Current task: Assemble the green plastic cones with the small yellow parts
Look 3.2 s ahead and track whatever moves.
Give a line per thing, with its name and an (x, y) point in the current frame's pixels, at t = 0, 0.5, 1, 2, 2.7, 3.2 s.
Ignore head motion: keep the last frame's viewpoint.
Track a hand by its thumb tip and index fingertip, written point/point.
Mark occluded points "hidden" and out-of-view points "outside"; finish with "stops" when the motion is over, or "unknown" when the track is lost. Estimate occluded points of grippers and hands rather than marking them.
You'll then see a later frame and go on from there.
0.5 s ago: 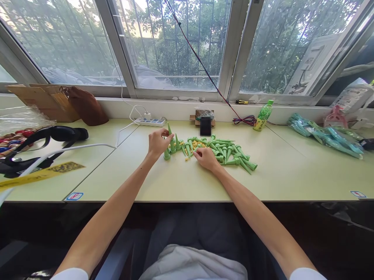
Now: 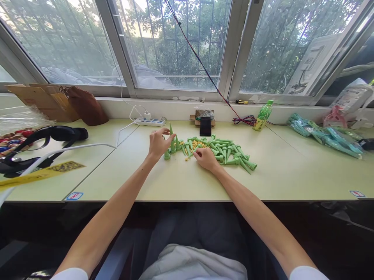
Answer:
green plastic cone: (189, 151) (190, 151) (190, 151) (192, 148) (198, 146) (193, 146)
left hand: (174, 134)/(171, 133) (190, 145)/(191, 145) (191, 153)/(192, 148) (191, 151)/(191, 143) (195, 156)/(195, 145) (195, 152)/(195, 141)
right hand: (194, 153)/(198, 159) (194, 153)/(197, 159) (194, 154)/(196, 158) (196, 147)/(197, 150) (203, 141)/(201, 141) (197, 146)/(197, 143)

